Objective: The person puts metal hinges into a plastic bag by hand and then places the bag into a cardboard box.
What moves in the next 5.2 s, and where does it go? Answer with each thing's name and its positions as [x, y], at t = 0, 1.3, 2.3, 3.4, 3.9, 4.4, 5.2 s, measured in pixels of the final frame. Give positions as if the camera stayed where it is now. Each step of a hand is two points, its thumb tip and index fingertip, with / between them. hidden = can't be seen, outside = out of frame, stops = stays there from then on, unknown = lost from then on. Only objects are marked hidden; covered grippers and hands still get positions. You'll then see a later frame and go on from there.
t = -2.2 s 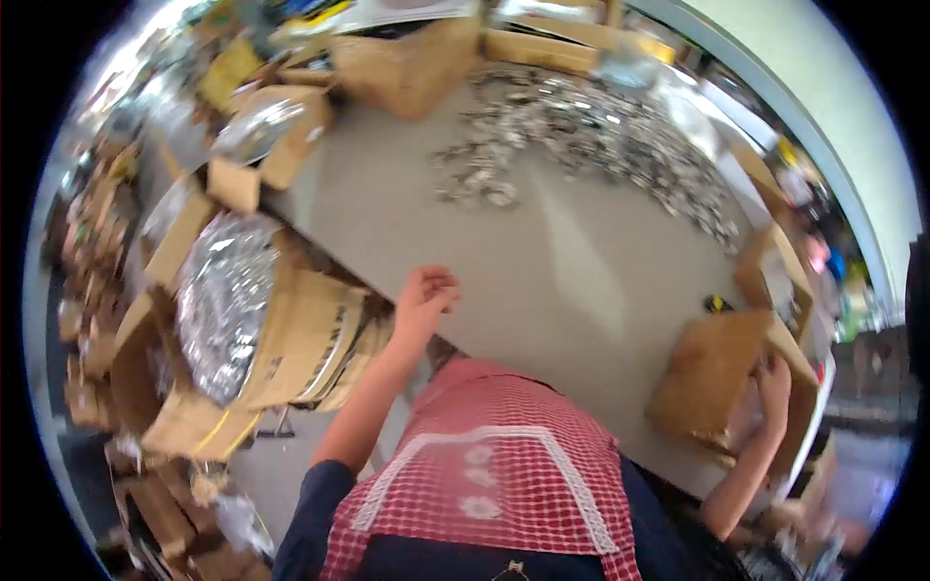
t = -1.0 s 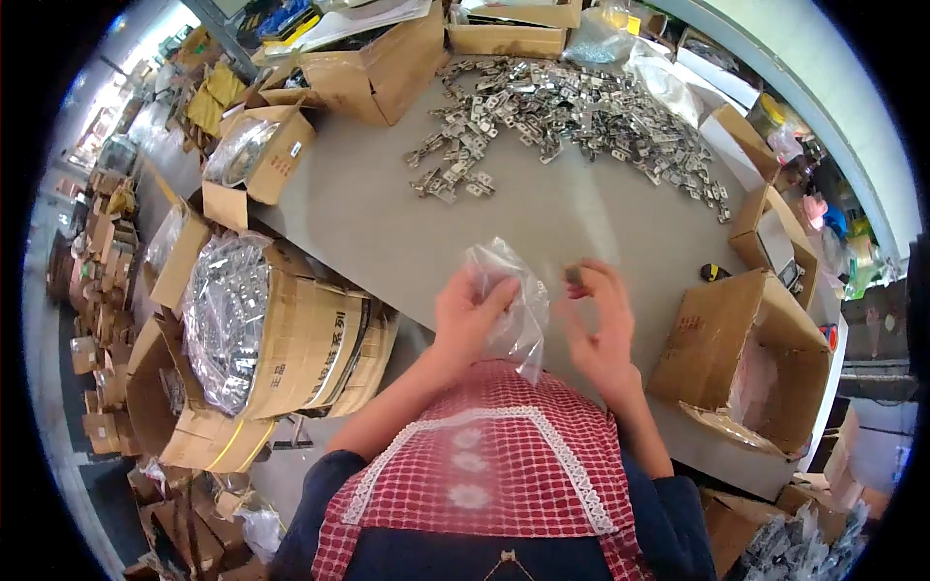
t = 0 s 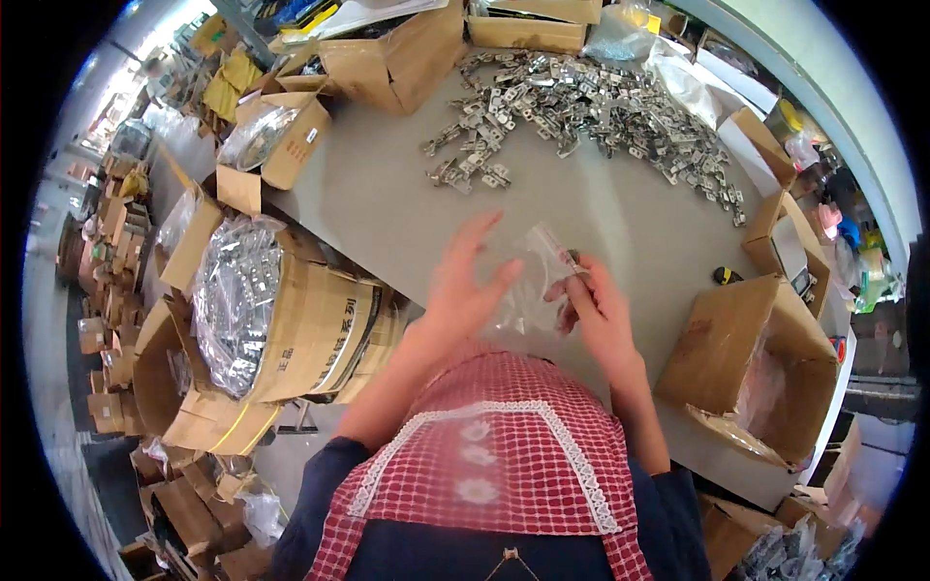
clear plastic zip bag: [532, 288] [503, 309] [424, 218] [447, 239] [449, 237] [433, 231] [430, 232]
silver metal hinge: hidden [464, 174] [469, 174] [472, 256] [456, 237] [434, 221] [430, 221]
left hand: [511, 257]/[501, 221] [539, 300]/[533, 308] [416, 251]/[405, 251] [460, 288]/[456, 282] [462, 275]/[455, 273] [450, 276]/[443, 273] [431, 281]/[421, 278]
right hand: [572, 286]/[567, 265] [546, 311]/[549, 322] [500, 187]/[506, 170] [499, 259]/[506, 268] [481, 254]/[482, 261] [471, 237]/[476, 246] [487, 263]/[489, 265]

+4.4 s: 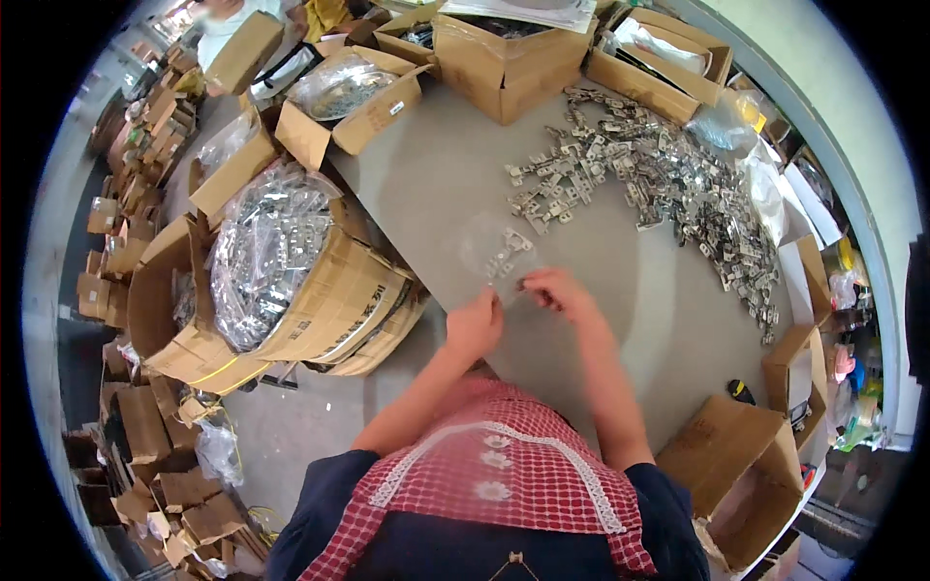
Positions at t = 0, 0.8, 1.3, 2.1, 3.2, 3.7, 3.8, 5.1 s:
clear plastic zip bag: [497, 257] [494, 258] [501, 266] [478, 259] [485, 262] [486, 267] [485, 269] [481, 275]
silver metal hinge: [507, 254] [503, 252] [503, 254] [485, 253] [493, 252] [491, 253] [488, 259] [475, 261]
silver metal hinge: hidden [513, 321] [512, 306] [494, 270] [498, 267] [499, 266] [498, 272] [487, 273]
silver metal hinge: hidden hidden hidden hidden [573, 188] [520, 322] [519, 314] [497, 293]
left hand: [498, 307]/[492, 302] [479, 306]/[470, 300] [495, 318]/[490, 315] [493, 316]/[486, 309] [487, 318]/[479, 312] [491, 322]/[482, 316] [498, 327]/[490, 320] [498, 334]/[494, 326]
right hand: [532, 277]/[533, 287] [543, 314]/[544, 315] [538, 324]/[539, 330] [513, 284]/[510, 285] [579, 204]/[593, 203] [536, 336]/[546, 328] [530, 334]/[539, 325] [513, 330]/[504, 306]

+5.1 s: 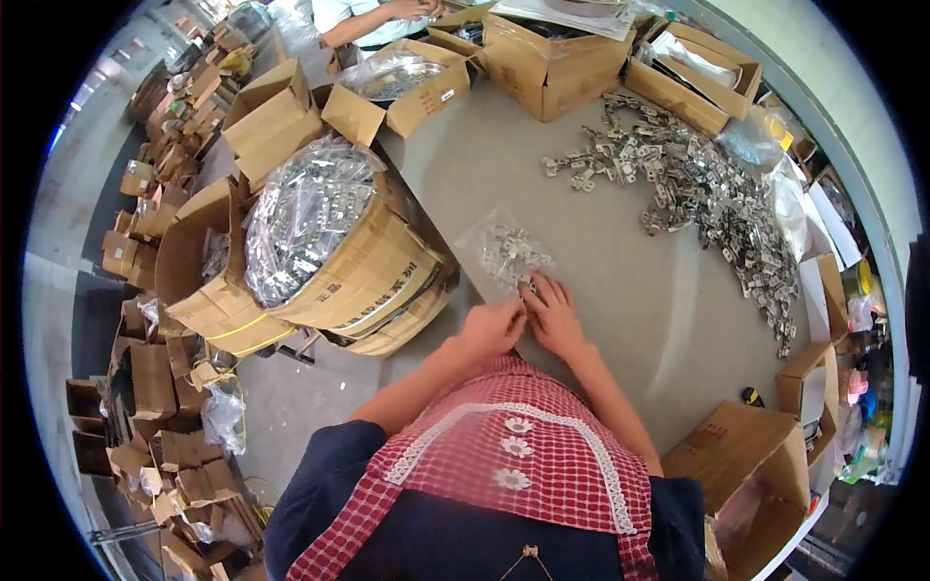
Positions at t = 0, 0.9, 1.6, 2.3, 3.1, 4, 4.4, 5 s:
clear plastic zip bag: [507, 256] [508, 258] [522, 273] [519, 265] [523, 254] [518, 261] [525, 266] [519, 282]
silver metal hinge: [503, 238] [507, 236] [516, 246] [510, 243] [515, 232] [511, 235] [516, 247] [513, 259]
silver metal hinge: [513, 254] [511, 254] [523, 264] [520, 260] [523, 251] [518, 254] [524, 260] [519, 275]
left hand: [519, 314]/[516, 306] [501, 306]/[495, 298] [502, 258]/[502, 239] [493, 277]/[500, 270] [484, 239]/[476, 237] [499, 304]/[498, 312] [513, 314]/[513, 318] [496, 327]/[495, 332]
right hand: [534, 312]/[527, 288] [525, 315]/[523, 293] [539, 313]/[535, 296] [535, 316]/[533, 297] [536, 313]/[530, 292] [530, 322]/[528, 305] [524, 312]/[519, 321] [560, 313]/[562, 320]

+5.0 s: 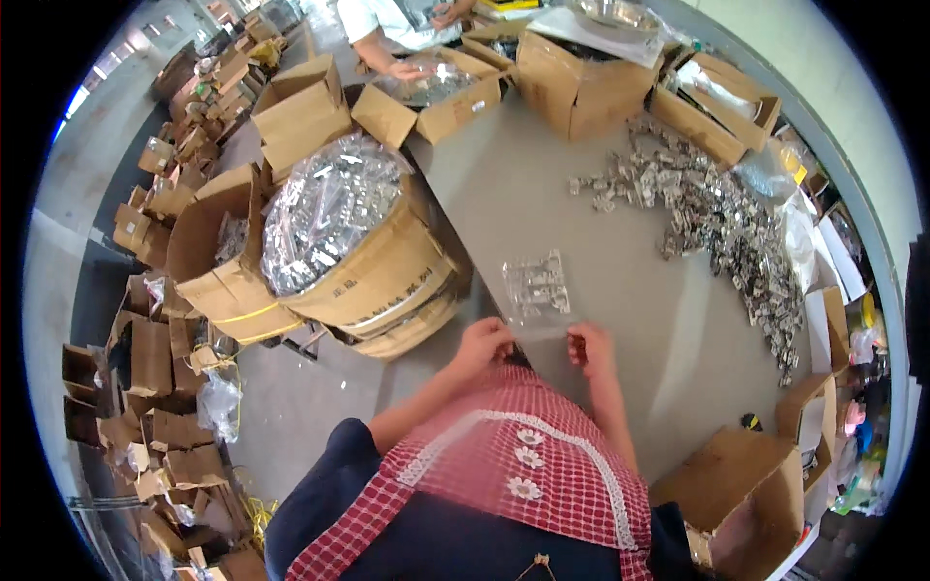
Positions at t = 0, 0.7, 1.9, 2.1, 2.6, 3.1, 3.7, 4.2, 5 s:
clear plastic zip bag: [536, 295] [592, 355] [281, 202] [188, 236] hidden hidden hidden hidden hidden
clear plastic zip bag: hidden hidden hidden hidden hidden [642, 339] [633, 338] [622, 333] [599, 349]
left hand: [511, 336]/[509, 342] [548, 327]/[553, 352] [255, 234]/[268, 217] [214, 242]/[239, 224] [471, 277]/[482, 276] [644, 366]/[655, 363] [598, 371]/[625, 373] [623, 325]/[630, 286] [642, 288]/[641, 272]
right hand: [574, 328]/[574, 336] [578, 362]/[572, 364] [682, 341]/[683, 334] [665, 320]/[668, 310] [770, 393]/[778, 381] [645, 381]/[649, 362] [646, 346]/[635, 333] [648, 353]/[649, 343] [631, 372]/[632, 378]

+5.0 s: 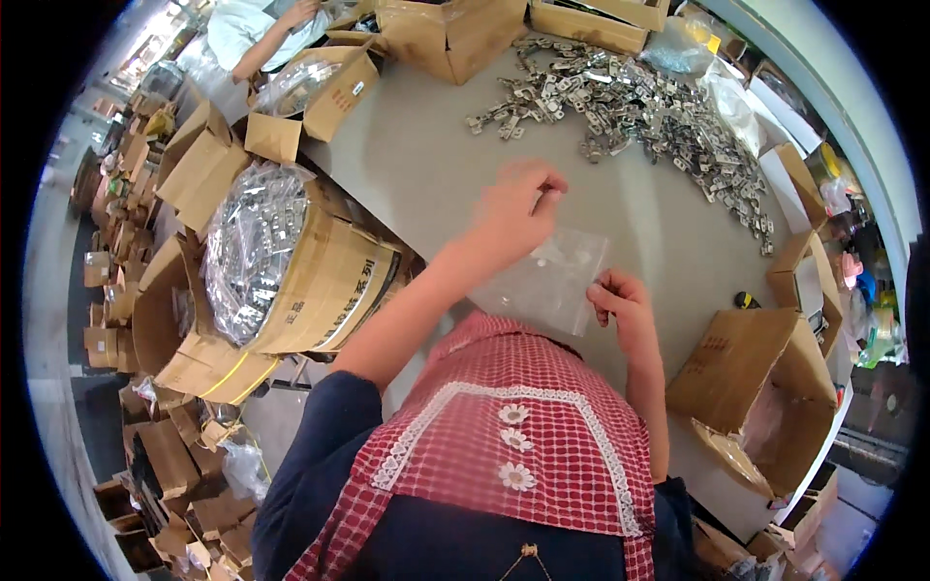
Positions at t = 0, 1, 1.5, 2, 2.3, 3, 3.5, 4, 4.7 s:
clear plastic zip bag: [549, 279] [531, 239] [491, 191] [511, 185] [532, 200] [571, 216] [566, 216] [568, 219] [571, 226]
silver metal hinge: hidden hidden hidden [603, 153] [569, 253] [575, 213] stops
silver metal hinge: hidden hidden hidden hidden hidden hidden [616, 153] [613, 298] [661, 267]
left hand: [567, 200]/[561, 185] [537, 245]/[541, 232] [465, 201]/[463, 195] [491, 227]/[497, 215] [513, 240]/[512, 220] [553, 267]/[558, 234] [546, 269]/[542, 242] [546, 266]/[535, 259] [538, 259]/[532, 250]
right hand: [592, 291]/[596, 296] [587, 260]/[590, 252] [589, 203]/[593, 200] [630, 146]/[639, 157] [605, 240]/[609, 251] [593, 241]/[591, 252] [621, 167]/[637, 172] [637, 275]/[636, 281] [658, 295]/[669, 298]

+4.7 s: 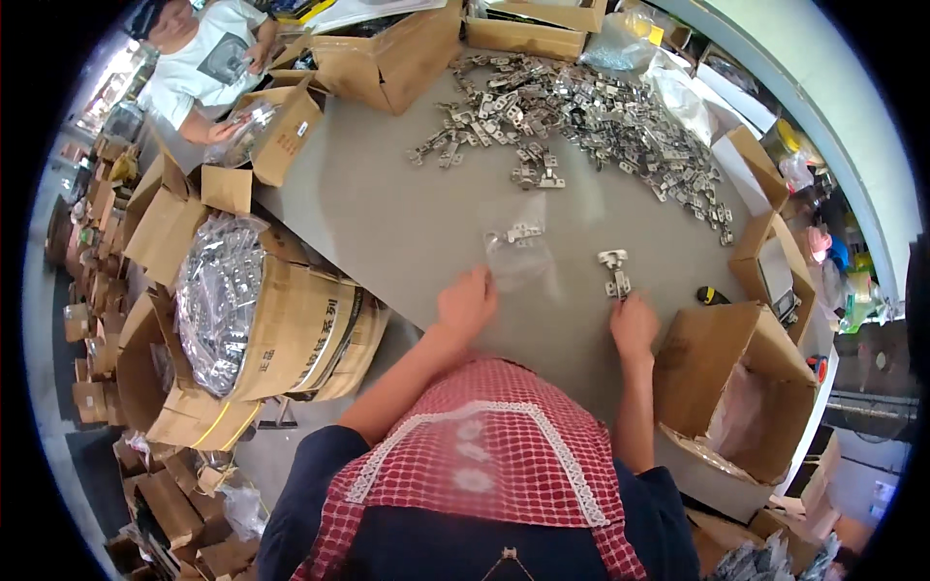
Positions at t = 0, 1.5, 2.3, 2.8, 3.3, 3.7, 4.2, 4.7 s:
clear plastic zip bag: [517, 247] [515, 246] [517, 256] [515, 256] [515, 257] [512, 264] [326, 336] [367, 315]
silver metal hinge: [615, 273] [514, 246] [519, 254] [516, 249] [516, 250] [512, 262] hidden hidden
silver metal hinge: [539, 179] [532, 179] [535, 291] [523, 266] [522, 268] [517, 281] hidden hidden
left hand: [488, 285]/[481, 277] [504, 304]/[496, 296] [511, 314]/[503, 307] [512, 315]/[502, 305] [512, 308]/[514, 311] [501, 316]/[499, 321] [301, 307]/[299, 314] [338, 320]/[339, 331]
right hand: [615, 302]/[626, 302] [557, 184]/[566, 191] [552, 308]/[550, 315] [531, 303]/[528, 301] [527, 308]/[519, 312] [514, 308]/[509, 315] [661, 300]/[662, 303] [404, 313]/[387, 286]

